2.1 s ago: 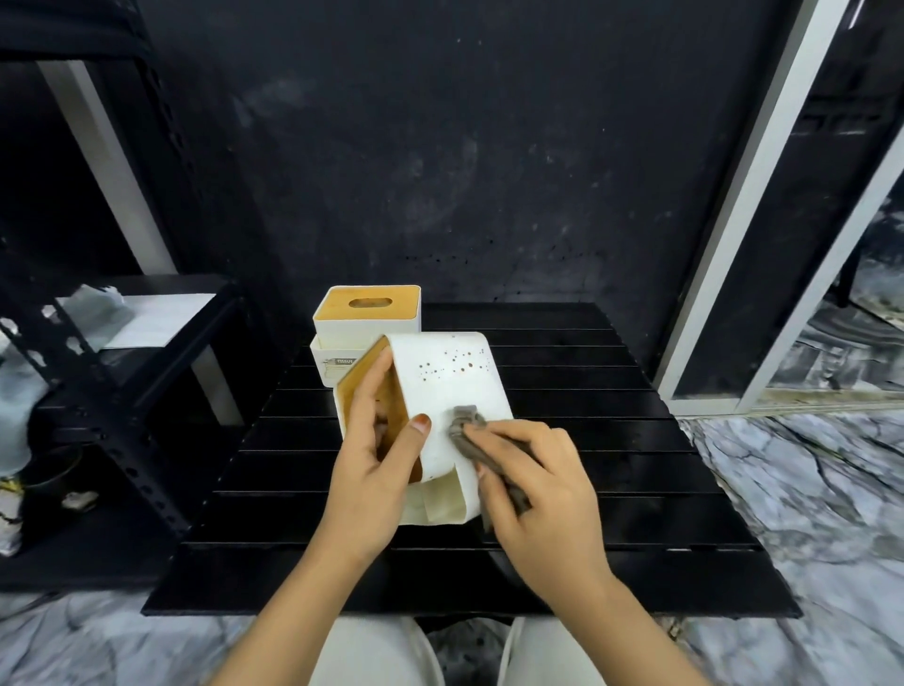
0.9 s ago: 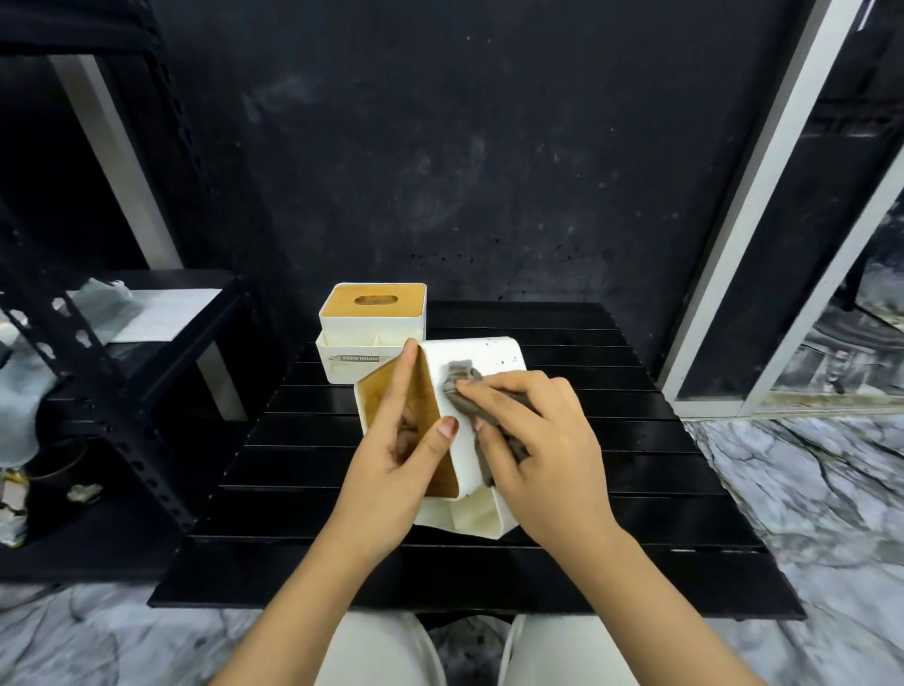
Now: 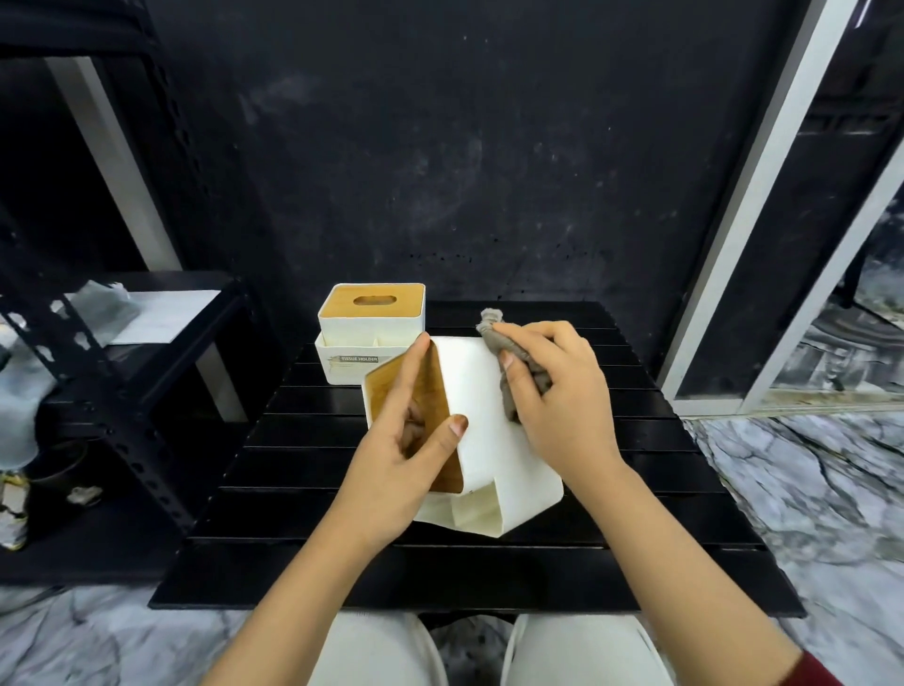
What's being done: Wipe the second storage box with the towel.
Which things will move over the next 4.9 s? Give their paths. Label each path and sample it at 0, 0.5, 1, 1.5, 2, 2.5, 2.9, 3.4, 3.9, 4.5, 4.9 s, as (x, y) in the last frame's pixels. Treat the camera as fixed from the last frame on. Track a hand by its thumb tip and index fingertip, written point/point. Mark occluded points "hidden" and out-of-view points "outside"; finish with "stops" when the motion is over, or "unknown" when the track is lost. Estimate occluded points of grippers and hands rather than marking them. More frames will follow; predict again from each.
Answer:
white storage box with wooden lid: (459, 430) (462, 427) (449, 422) (440, 419) (458, 427) (450, 432) (442, 434) (441, 431) (441, 431) (450, 410) (451, 410)
gray towel: (508, 349) (546, 409) (505, 446) (462, 407) (506, 344) (536, 389) (530, 410) (476, 411) (514, 408) (505, 427) (528, 423)
left hand: (467, 421)/(428, 332) (471, 407)/(418, 330) (452, 403)/(406, 325) (439, 398)/(398, 322) (460, 415)/(420, 328) (457, 466)/(429, 360) (448, 431)/(415, 363) (455, 425)/(408, 351) (457, 428)/(409, 353) (481, 443)/(425, 353) (478, 463)/(430, 361)
right hand: (508, 351)/(492, 318) (544, 412)/(533, 371) (517, 463)/(497, 425) (475, 413)/(455, 382) (505, 343)/(491, 315) (529, 387)/(518, 350) (524, 412)/(517, 373) (482, 422)/(464, 386) (511, 407)/(495, 374) (504, 430)/(481, 398) (519, 420)/(499, 391)

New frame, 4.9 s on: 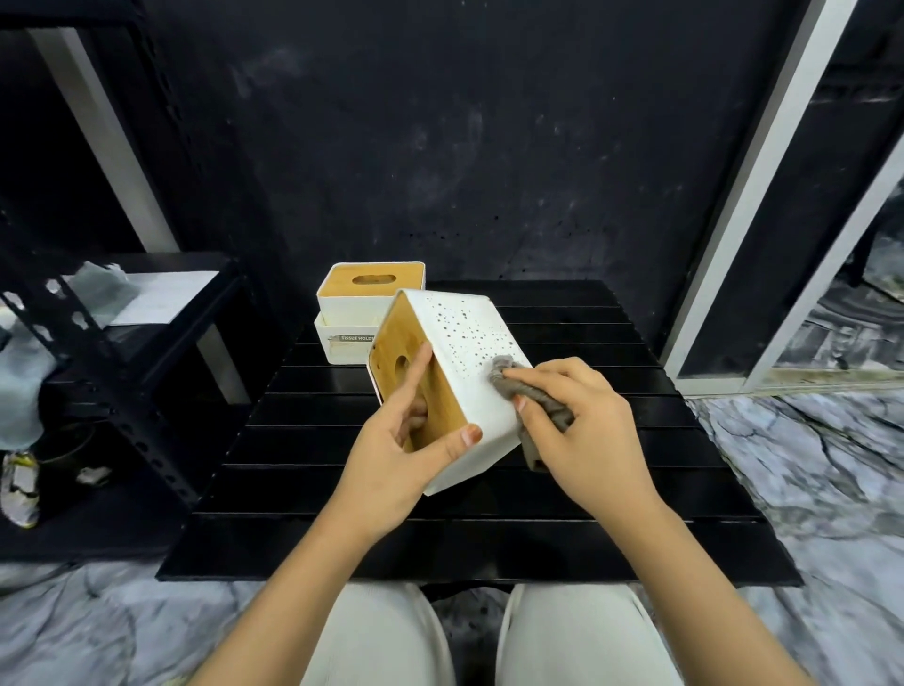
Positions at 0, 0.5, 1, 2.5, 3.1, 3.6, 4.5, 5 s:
white storage box with wooden lid: (449, 385) (453, 390) (454, 396) (453, 403) (456, 396) stops
gray towel: (527, 397) (549, 413) (546, 411) (486, 391) (538, 379) (466, 388) (453, 385) (518, 363)
left hand: (476, 437)/(428, 335) (480, 467)/(429, 359) (473, 472)/(425, 373) (481, 477)/(421, 364) (450, 407)/(421, 349) (451, 411)/(423, 333) (457, 408)/(435, 337) (457, 413)/(427, 339)
right hand: (518, 395)/(498, 366) (538, 413)/(522, 381) (534, 411)/(520, 377) (488, 401)/(470, 369) (526, 380)/(514, 352) (476, 406)/(451, 370) (470, 399)/(442, 365) (524, 369)/(504, 334)

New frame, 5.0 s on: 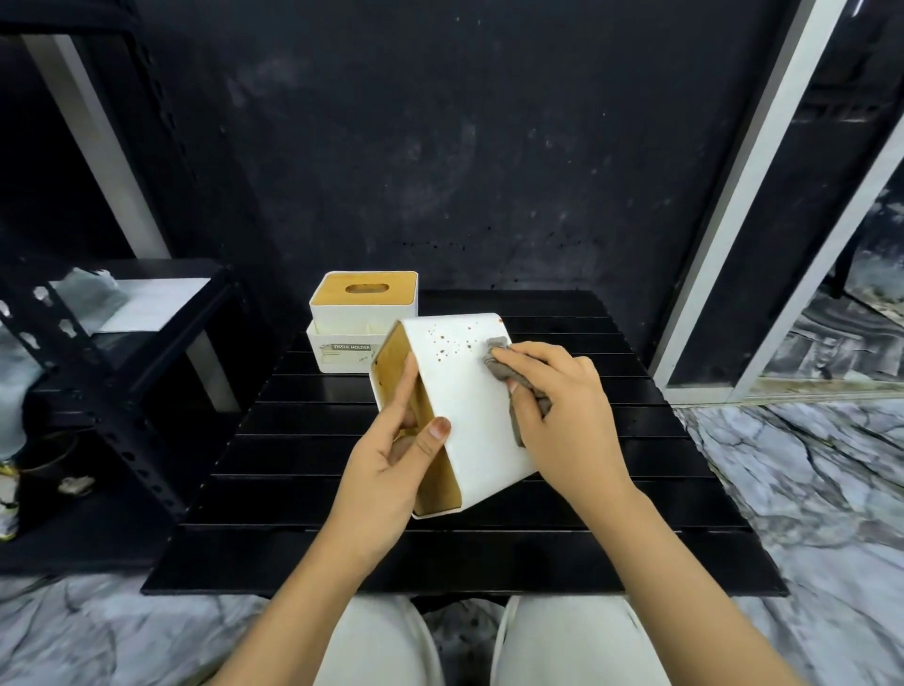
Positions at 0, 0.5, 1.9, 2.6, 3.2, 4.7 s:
white storage box with wooden lid: (452, 410) (449, 410) (437, 418) (448, 423) (447, 429) (422, 400)
gray towel: (510, 373) (501, 412) (437, 392) (505, 348) (467, 359) (511, 404)
left hand: (449, 424)/(420, 350) (444, 424)/(417, 352) (429, 420)/(386, 327) (429, 415)/(386, 323) (429, 420)/(396, 336) (454, 433)/(410, 362)
right hand: (515, 380)/(496, 345) (512, 428)/(489, 389) (456, 413)/(431, 375) (512, 352)/(497, 311) (481, 372)/(461, 330) (507, 407)/(490, 369)

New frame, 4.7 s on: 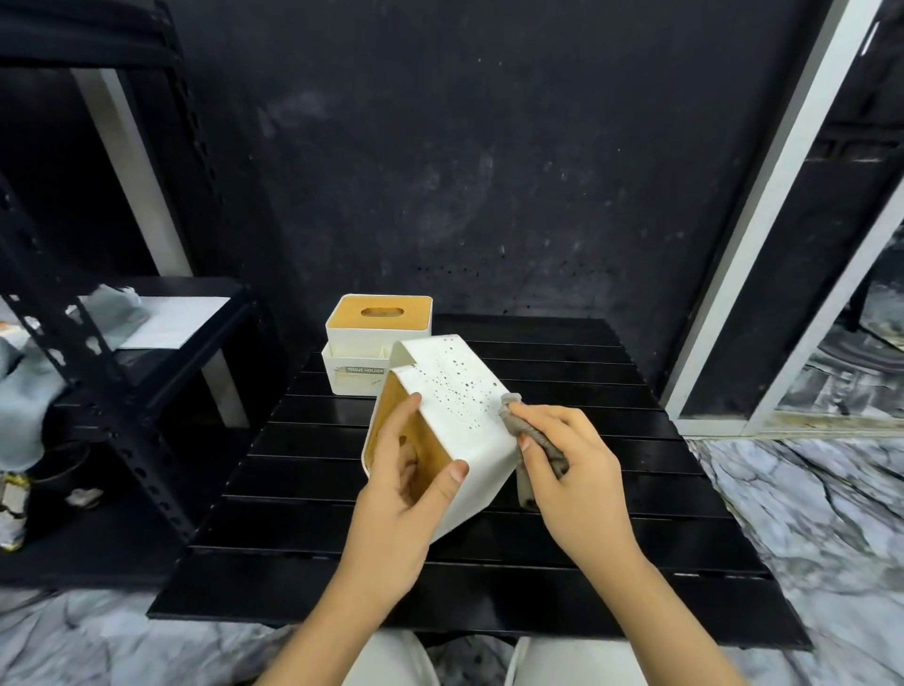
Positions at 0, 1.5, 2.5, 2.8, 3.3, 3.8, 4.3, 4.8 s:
white storage box with wooden lid: (439, 433) (453, 427) (455, 428) (459, 427) (459, 429) (460, 428) (454, 430) (451, 436)
gray towel: (527, 438) (529, 447) (538, 442) (511, 448) (492, 447) (469, 445) (474, 429) (524, 423)
left hand: (471, 468)/(429, 394) (488, 494)/(433, 391) (486, 492)/(409, 382) (480, 480)/(417, 379) (483, 489)/(426, 383) (484, 489)/(425, 381) (477, 488)/(419, 384) (468, 473)/(402, 375)
right hand: (523, 441)/(506, 402) (533, 456)/(514, 418) (539, 450)/(519, 410) (518, 467)/(497, 427) (499, 461)/(482, 428) (485, 461)/(462, 430) (488, 443)/(464, 416) (525, 435)/(511, 404)

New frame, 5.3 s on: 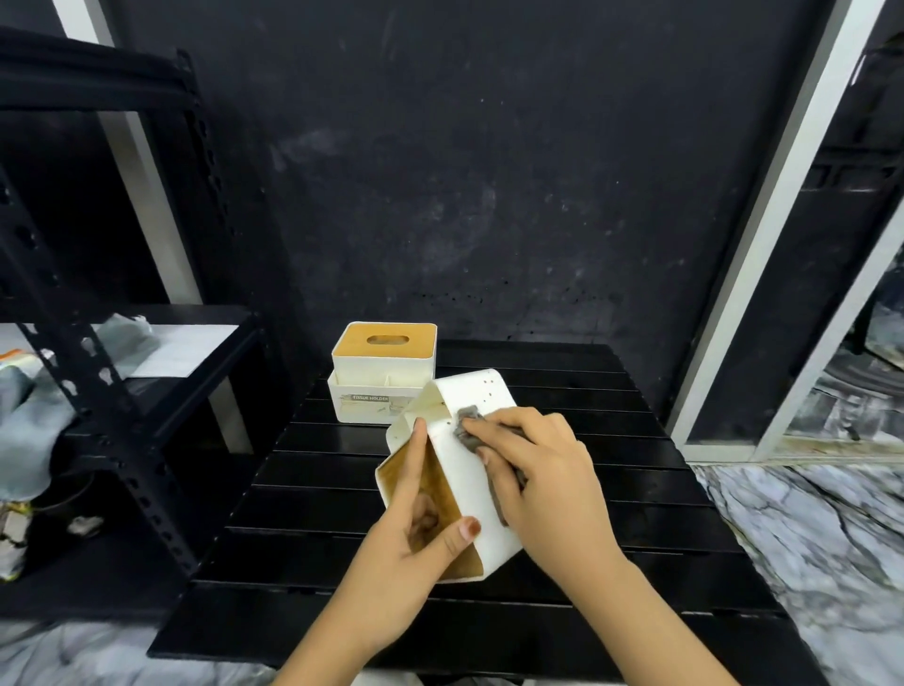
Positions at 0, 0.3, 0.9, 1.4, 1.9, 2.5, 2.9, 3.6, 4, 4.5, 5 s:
white storage box with wooden lid: (458, 472) (454, 473) (459, 477) (461, 475) (458, 475) (460, 477) (465, 480) (470, 475) (464, 473) (459, 475) (467, 489)
gray towel: (473, 431) (451, 432) (450, 448) (505, 438) (490, 430) (464, 417) (480, 406) (512, 408) (491, 474) (459, 413) (529, 397)
left hand: (484, 522)/(413, 413) (483, 519)/(419, 413) (489, 531)/(419, 420) (483, 523)/(411, 416) (482, 526)/(414, 413) (460, 493)/(431, 420) (466, 502)/(432, 421) (456, 495)/(424, 419) (456, 492)/(426, 419) (459, 491)/(431, 418) (449, 523)/(433, 444)
right hand: (488, 449)/(467, 417) (467, 449)/(442, 421) (470, 465)/(447, 430) (514, 448)/(497, 415) (496, 443)/(479, 413) (480, 433)/(461, 405) (495, 420)/(476, 390) (518, 417)/(505, 384) (505, 504)/(489, 461) (473, 431)/(459, 397) (528, 394)/(499, 376)

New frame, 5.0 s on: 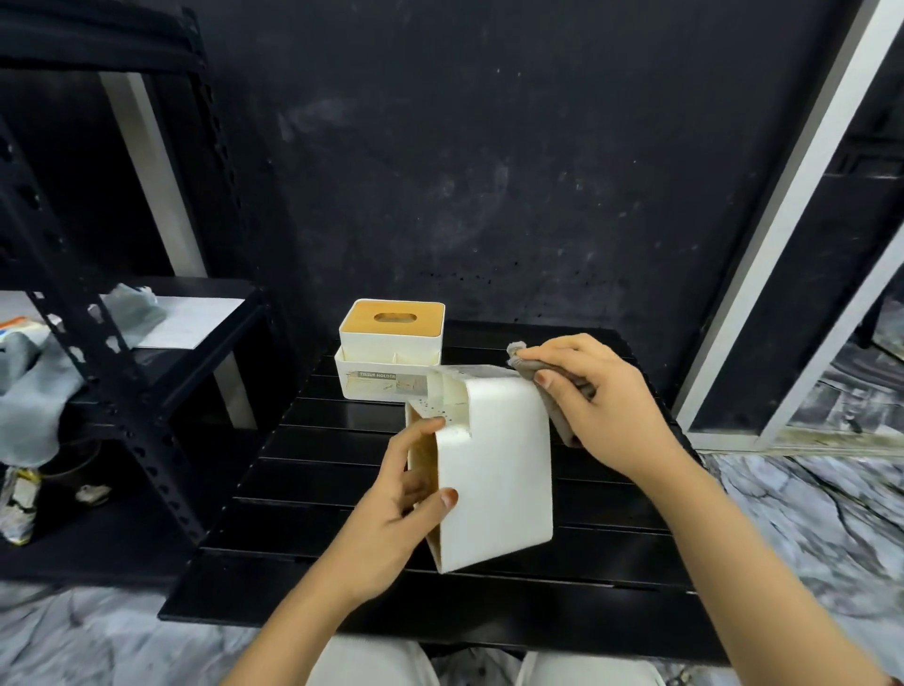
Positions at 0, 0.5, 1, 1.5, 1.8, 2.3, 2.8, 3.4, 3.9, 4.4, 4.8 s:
white storage box with wooden lid: (479, 464) (455, 452) (470, 443) (480, 442) (481, 444) (484, 449) (488, 462) (492, 468) stops
gray towel: (542, 375) (511, 433) (487, 443) (491, 442) (542, 399) (526, 416) (590, 426) (551, 393) (515, 398) (495, 400) (514, 392)
left hand: (460, 497)/(445, 419) (411, 492)/(418, 419) (492, 476)/(420, 391) (488, 473)/(432, 389) (483, 476)/(432, 387) (479, 483)/(439, 395) (465, 478)/(430, 390) (466, 477)/(437, 399) stops
right hand: (541, 372)/(513, 352) (504, 425)/(474, 413) (484, 436)/(453, 424) (488, 436)/(457, 425) (540, 393)/(513, 383) (528, 415)/(504, 402) (577, 412)/(555, 395) (543, 390)/(518, 382) (512, 392)/(488, 381) (497, 393)/(472, 381) (513, 380)/(488, 371)

